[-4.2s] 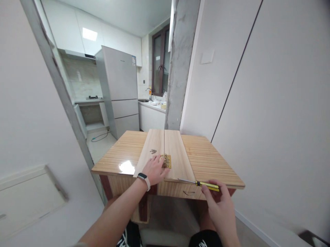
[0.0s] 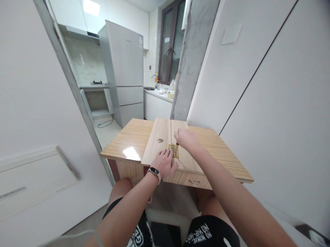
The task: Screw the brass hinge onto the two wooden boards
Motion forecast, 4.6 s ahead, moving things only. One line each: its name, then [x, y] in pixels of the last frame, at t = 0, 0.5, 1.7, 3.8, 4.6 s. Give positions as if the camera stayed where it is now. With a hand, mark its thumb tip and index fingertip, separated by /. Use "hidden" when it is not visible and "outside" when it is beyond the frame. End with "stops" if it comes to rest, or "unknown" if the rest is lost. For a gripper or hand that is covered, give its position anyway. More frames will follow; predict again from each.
right hand: [176, 134]/[179, 137] [175, 142]/[179, 143] [177, 146]/[181, 143] unknown

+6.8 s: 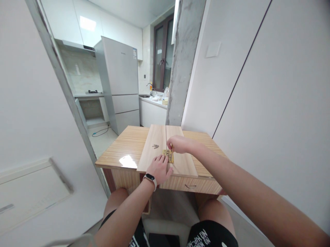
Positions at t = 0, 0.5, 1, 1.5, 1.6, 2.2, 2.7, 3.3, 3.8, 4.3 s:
right hand: [174, 151]/[171, 150] [169, 148]/[171, 147] [168, 149]/[172, 145] [173, 150]/[171, 150] [174, 151]/[171, 151] [171, 149]/[172, 147] [165, 148]/[171, 145] [173, 150]/[170, 149] [170, 147]/[172, 146] [168, 150]/[171, 145]

